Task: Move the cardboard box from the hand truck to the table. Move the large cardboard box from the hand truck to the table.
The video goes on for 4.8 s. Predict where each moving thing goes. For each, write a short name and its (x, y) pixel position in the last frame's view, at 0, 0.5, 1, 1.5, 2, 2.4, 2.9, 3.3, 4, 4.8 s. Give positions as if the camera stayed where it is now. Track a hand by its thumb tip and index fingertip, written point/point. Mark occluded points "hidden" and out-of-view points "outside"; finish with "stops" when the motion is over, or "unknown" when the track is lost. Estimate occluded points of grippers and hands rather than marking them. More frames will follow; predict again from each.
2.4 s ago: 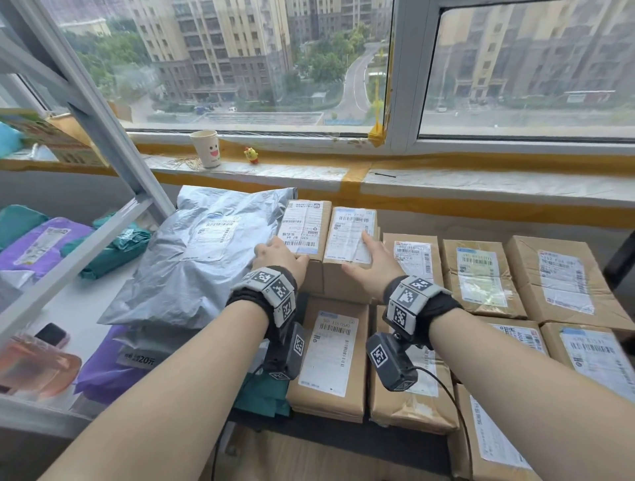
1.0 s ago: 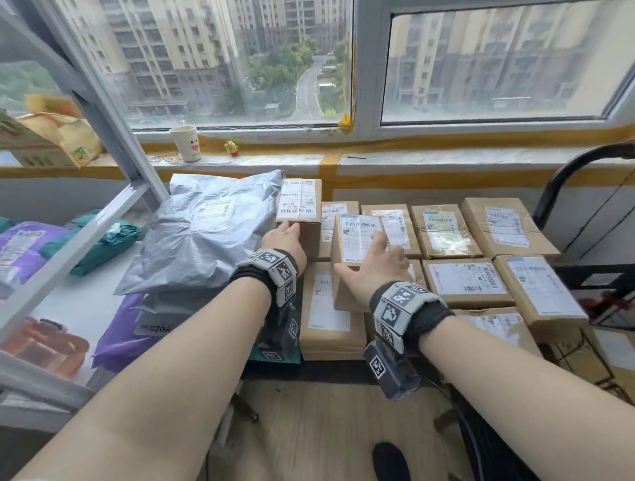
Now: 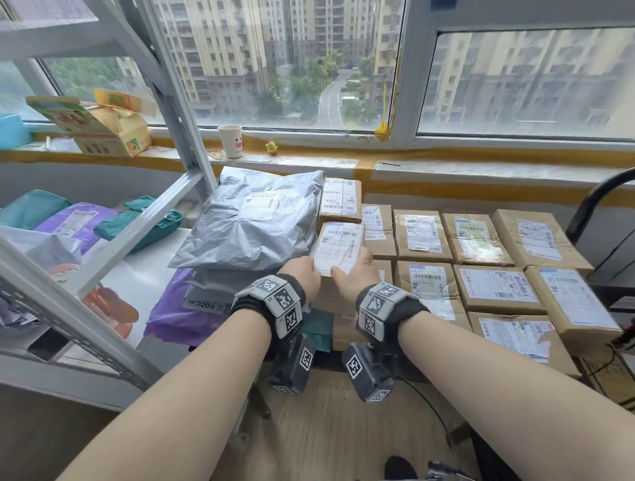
small cardboard box with white label: (337, 258) (337, 256) (327, 250) stops
large taped cardboard box with handwriting: hidden hidden outside outside outside outside outside outside (627, 388) outside
left hand: (313, 266)/(313, 266) (316, 264)/(314, 268) (394, 257)/(394, 244) outside outside outside outside (631, 408)/(599, 389) (617, 437)/(565, 371) outside/(633, 318)
right hand: (334, 267)/(361, 250) (342, 268)/(360, 240) (434, 272)/(438, 256) outside outside outside outside outside outside outside

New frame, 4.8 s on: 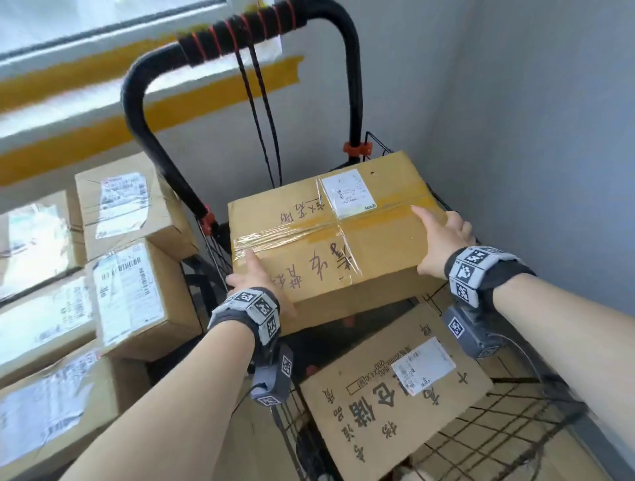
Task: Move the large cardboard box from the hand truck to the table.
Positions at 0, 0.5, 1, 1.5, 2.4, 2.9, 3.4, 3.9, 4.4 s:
large taped cardboard box with handwriting: (332, 238) (342, 189) (116, 197) outside outside outside outside outside outside
left hand: (300, 310)/(248, 251) (294, 302)/(187, 213) (17, 455)/outside outside outside outside outside outside outside
right hand: (425, 268)/(416, 206) (481, 218)/(475, 115) (362, 183)/outside (4, 275)/outside outside outside outside outside outside

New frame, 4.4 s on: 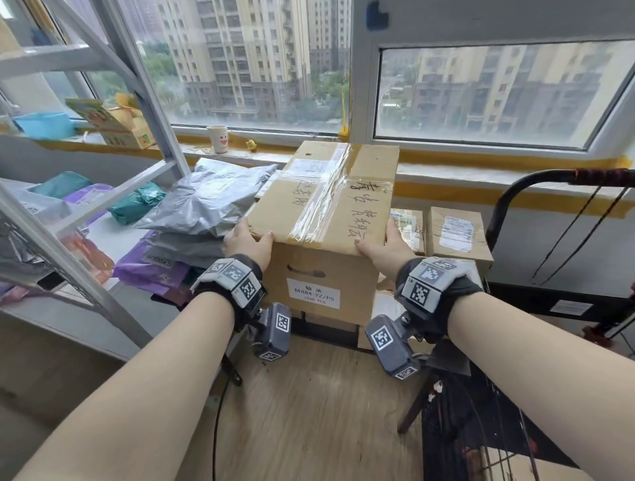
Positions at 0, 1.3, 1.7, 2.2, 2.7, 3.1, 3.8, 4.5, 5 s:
flat cardboard box printed 仓储: (526, 466) (526, 466) (526, 466) (526, 466) outside outside outside outside (506, 280)
left hand: (266, 230)/(244, 219) (550, 296)/(554, 265) outside (592, 436)/(571, 426) (533, 475)/(502, 467) (515, 480)/(478, 476) (577, 387)/(495, 367) (633, 274)/(533, 233) (442, 304)/(377, 282)
right hand: (348, 238)/(377, 217) (609, 329)/(608, 303) outside outside outside outside outside outside (597, 211)/(624, 167)

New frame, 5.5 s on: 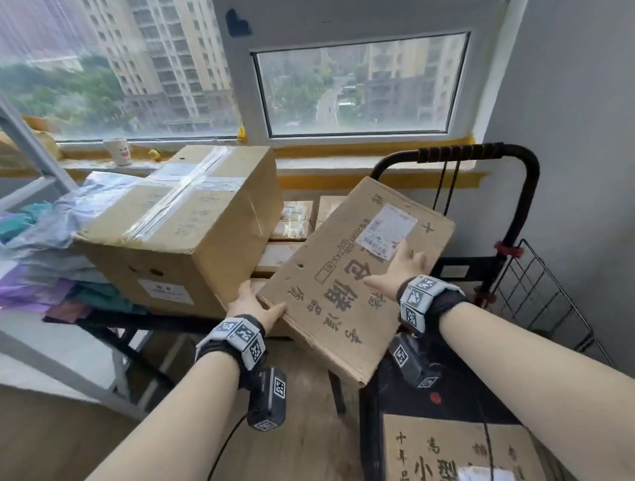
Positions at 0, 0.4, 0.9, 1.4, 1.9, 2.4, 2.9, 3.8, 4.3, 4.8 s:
flat cardboard box printed 仓储: (357, 273) (366, 274) (322, 264) (300, 255) (298, 252) (297, 253) (301, 252) (296, 248) stops
left hand: (283, 305)/(250, 285) (285, 310)/(273, 299) (261, 308)/(246, 321) (312, 323)/(285, 281) (321, 322)/(299, 276) (320, 320)/(297, 274) (326, 316)/(301, 272) (343, 298)/(315, 260) (424, 313)/(423, 281) (468, 373)/(448, 354)
right hand: (362, 281)/(402, 242) (369, 293)/(410, 263) (356, 286)/(365, 277) (349, 280)/(348, 260) (362, 276)/(363, 275) (352, 273)/(351, 281) (349, 261)/(341, 275) (349, 261)/(366, 252) (440, 317)/(442, 321) (555, 389)/(556, 396)

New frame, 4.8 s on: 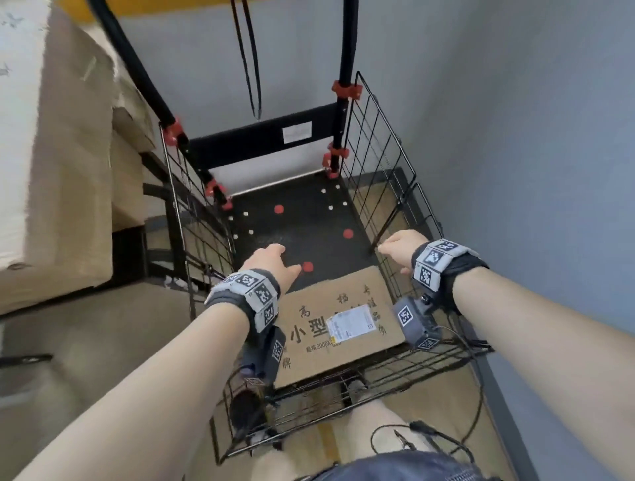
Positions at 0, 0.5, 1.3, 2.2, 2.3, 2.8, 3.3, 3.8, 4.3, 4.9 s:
flat cardboard box printed 小型: (332, 325) (328, 318) (321, 313) (315, 190) (318, 167) (379, 118) (408, 110) outside outside outside
left hand: (299, 264)/(282, 246) (288, 302)/(271, 298) (277, 297)/(253, 306) (210, 153)/(140, 166) (199, 119)/(106, 138) outside unknown
right hand: (380, 248)/(384, 252) (373, 273)/(378, 277) (364, 289)/(391, 282) (416, 152)/(473, 118) (435, 124)/(498, 73) (543, 105)/outside (551, 139)/(559, 24) (293, 71)/(300, 106) outside outside

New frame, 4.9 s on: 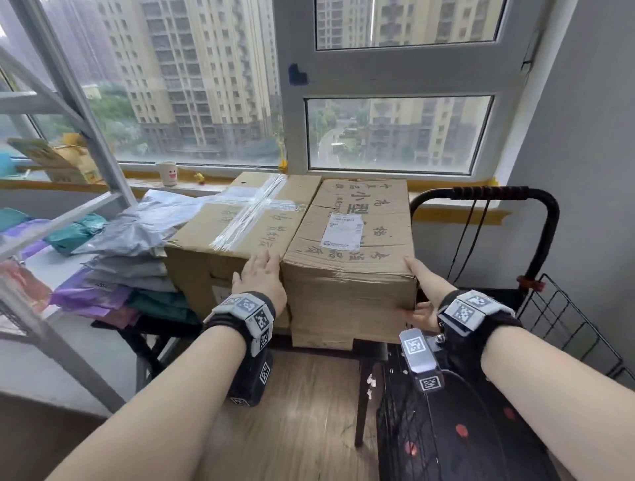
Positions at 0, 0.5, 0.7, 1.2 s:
left hand: (271, 279)/(273, 247) (288, 277)/(282, 247) (293, 273)/(284, 249) (284, 262)/(283, 246)
right hand: (398, 260)/(403, 285) (404, 258)/(412, 269) (402, 260)/(424, 253) (374, 263)/(380, 237)

